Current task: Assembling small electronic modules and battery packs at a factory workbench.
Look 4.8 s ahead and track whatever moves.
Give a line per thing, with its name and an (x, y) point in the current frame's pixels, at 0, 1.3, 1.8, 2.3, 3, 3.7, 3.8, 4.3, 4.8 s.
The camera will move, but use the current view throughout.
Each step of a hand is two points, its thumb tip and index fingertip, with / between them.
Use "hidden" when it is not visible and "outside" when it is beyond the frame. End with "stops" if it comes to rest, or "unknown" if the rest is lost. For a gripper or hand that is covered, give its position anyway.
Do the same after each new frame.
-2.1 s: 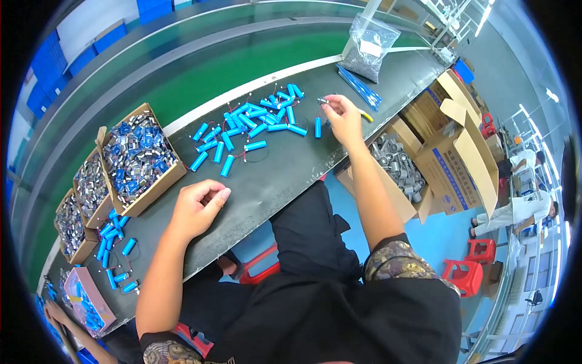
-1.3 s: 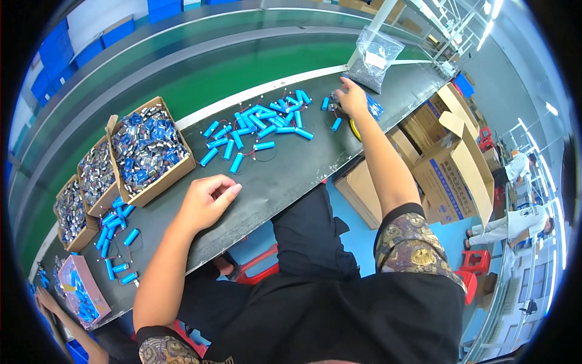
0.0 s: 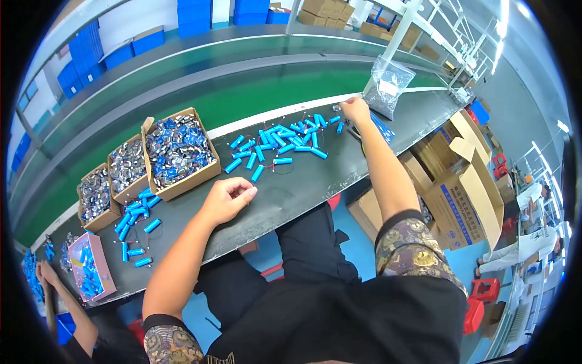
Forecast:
blue cylindrical battery with wires: hidden hidden hidden hidden (273, 117) (257, 146) (258, 150) (248, 165) (256, 162)
left hand: (253, 192)/(251, 194) (193, 310)/(196, 319) (253, 222)/(234, 241) (276, 180)/(267, 181) (258, 157)/(254, 148) (251, 157)/(249, 153) (251, 157)/(251, 153) (236, 150)/(245, 152) (245, 146)/(246, 146)
right hand: (339, 103)/(346, 106) (367, 209)/(361, 209) (328, 111)/(330, 106) (310, 124)/(317, 120) (279, 113)/(274, 101) (260, 139)/(248, 127) (260, 140)/(248, 128) (240, 151)/(237, 146) (252, 136)/(241, 138)

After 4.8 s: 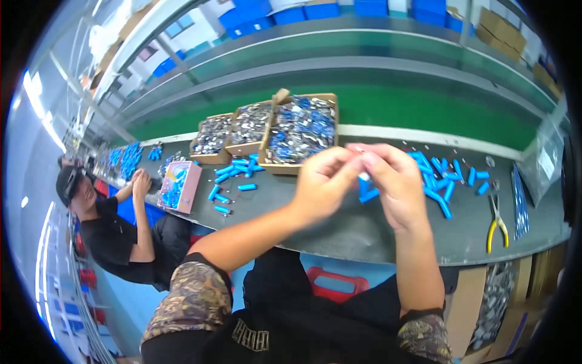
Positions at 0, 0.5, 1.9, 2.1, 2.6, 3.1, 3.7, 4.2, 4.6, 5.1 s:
blue cylindrical battery with wires: (364, 187) (384, 204) (381, 169) (379, 165) (378, 160) (379, 163) (382, 163) (399, 153) (385, 159) (387, 159)
left hand: (360, 162)/(363, 162) (230, 324)/(226, 324) (356, 145)/(355, 144) (350, 146)/(349, 151) (346, 143)/(348, 144) (348, 146)/(349, 144) (346, 146)/(346, 143) (300, 106)/(301, 104) (309, 131)/(304, 128) (366, 95)/(366, 102)
right hand: (371, 156)/(360, 151) (383, 172)/(377, 165) (364, 165)/(365, 147) (359, 164)/(354, 159) (355, 152)/(356, 145) (356, 153)/(361, 146) (359, 155)/(363, 149) (374, 140)/(379, 138) (360, 147)/(363, 143) (379, 134)/(383, 130)

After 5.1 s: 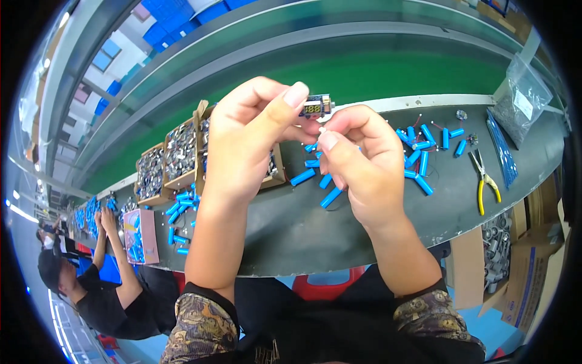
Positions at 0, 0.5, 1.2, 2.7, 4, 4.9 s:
blue cylindrical battery with wires: (342, 165) (344, 168) (369, 149) (356, 160) (359, 154) (351, 171)
small circuit board with digital display: (316, 106) (305, 123) (320, 112) (313, 129) (319, 126) (308, 159)
left hand: (289, 93)/(293, 100) (298, 100)/(295, 103) (315, 129)/(316, 96) (302, 142)/(309, 114) (307, 148)/(309, 106) (290, 170)/(300, 132)
right hand: (320, 141)/(326, 133) (317, 145)/(321, 136) (335, 135)/(339, 126) (329, 148)/(333, 143) (328, 145)/(331, 138) (324, 166)/(326, 155)

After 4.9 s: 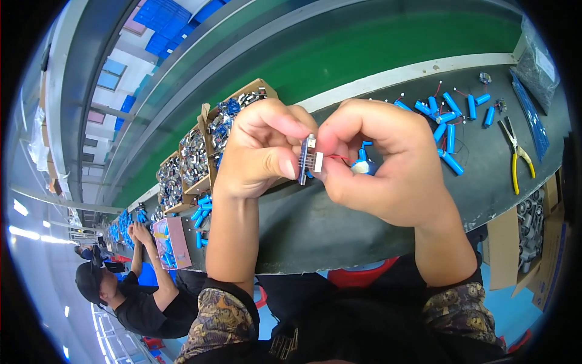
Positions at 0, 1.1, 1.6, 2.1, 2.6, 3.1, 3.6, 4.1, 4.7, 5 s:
blue cylindrical battery with wires: (363, 167) (366, 162) (374, 159) (375, 150) (372, 142) (364, 151) (373, 148) (375, 141) (349, 129) (360, 132)
small circuit board with digital display: (309, 159) (315, 155) (325, 149) (327, 138) (320, 119) (309, 115) (310, 119) (312, 129) (315, 109) (313, 119)
left hand: (288, 177)/(296, 128) (301, 155)/(335, 152) (305, 146)/(341, 144) (309, 134)/(343, 139) (326, 152)/(316, 81) (307, 142)/(299, 90) (305, 141)/(301, 91) (304, 138)/(316, 100) (309, 124)/(310, 87) (307, 121)/(306, 97)
right hand: (331, 163)/(330, 152) (333, 156)/(327, 149) (342, 156)/(333, 142) (346, 150)/(331, 130) (336, 133)/(334, 121) (333, 132)/(334, 122) (333, 135)/(333, 128) (337, 131)/(333, 117) (332, 127)/(326, 93) (341, 135)/(344, 112)

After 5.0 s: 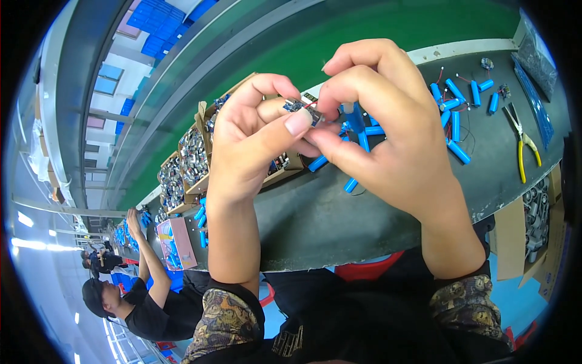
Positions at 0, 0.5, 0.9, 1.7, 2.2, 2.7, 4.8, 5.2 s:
blue cylindrical battery with wires: (356, 120) (338, 199) (332, 233) (337, 227) (341, 225) (338, 227) (342, 204) (342, 204)
small circuit board with digital display: (305, 109) (336, 214) (338, 260) (336, 261) (336, 259) (337, 260) (333, 235) (333, 235)
yellow-handled pliers: (522, 137) (522, 137) (522, 137) (522, 137) (522, 137) (522, 137) (528, 144) (526, 179)
left hand: (298, 111)/(297, 87) (320, 227)/(315, 200) (334, 270)/(326, 257) (333, 267)/(330, 257) (332, 266)/(327, 256) (330, 260)/(331, 253) (311, 272)/(303, 263) (327, 240)/(318, 221)
right hand: (336, 124)/(336, 99) (345, 223)/(346, 209) (343, 259)/(340, 251) (345, 260)/(337, 254) (342, 265)/(342, 252) (339, 263)/(341, 252) (513, 152)/(536, 130) (540, 183)/(526, 174)

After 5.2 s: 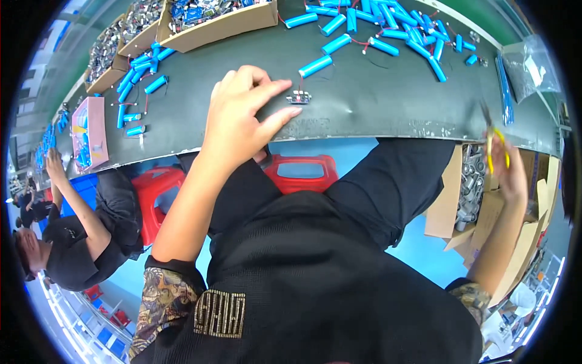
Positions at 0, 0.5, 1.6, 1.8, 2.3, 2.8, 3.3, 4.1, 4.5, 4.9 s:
blue cylindrical battery with wires: (316, 66) (316, 66) (313, 83) (313, 84) (314, 83) (314, 83) (311, 79) (310, 79) (303, 82) (300, 84)
small circuit board with digital display: (298, 97) (307, 101) (307, 112) (306, 112) (306, 111) (305, 112) (305, 107) (291, 106) stops
yellow-handled pliers: (492, 132) (348, 162) (347, 157) (345, 157) (346, 156) (345, 158) (453, 139) (494, 103) stops
left hand: (287, 113)/(282, 85) (293, 119)/(294, 106) (294, 132)/(304, 117) (293, 133)/(304, 118) (296, 133)/(305, 117) (295, 133)/(305, 118) (290, 123)/(299, 108) (276, 118)/(281, 106) (281, 127)/(286, 110) (280, 131)/(283, 113)
right hand: (503, 143)/(487, 134) (383, 195)/(334, 178) (391, 165)/(341, 191) (390, 164)/(339, 188) (388, 156)/(341, 189) (382, 161)/(341, 189) (472, 154)/(440, 139) (312, 131)/(313, 103) (307, 127)/(307, 113) (308, 127)/(310, 112)

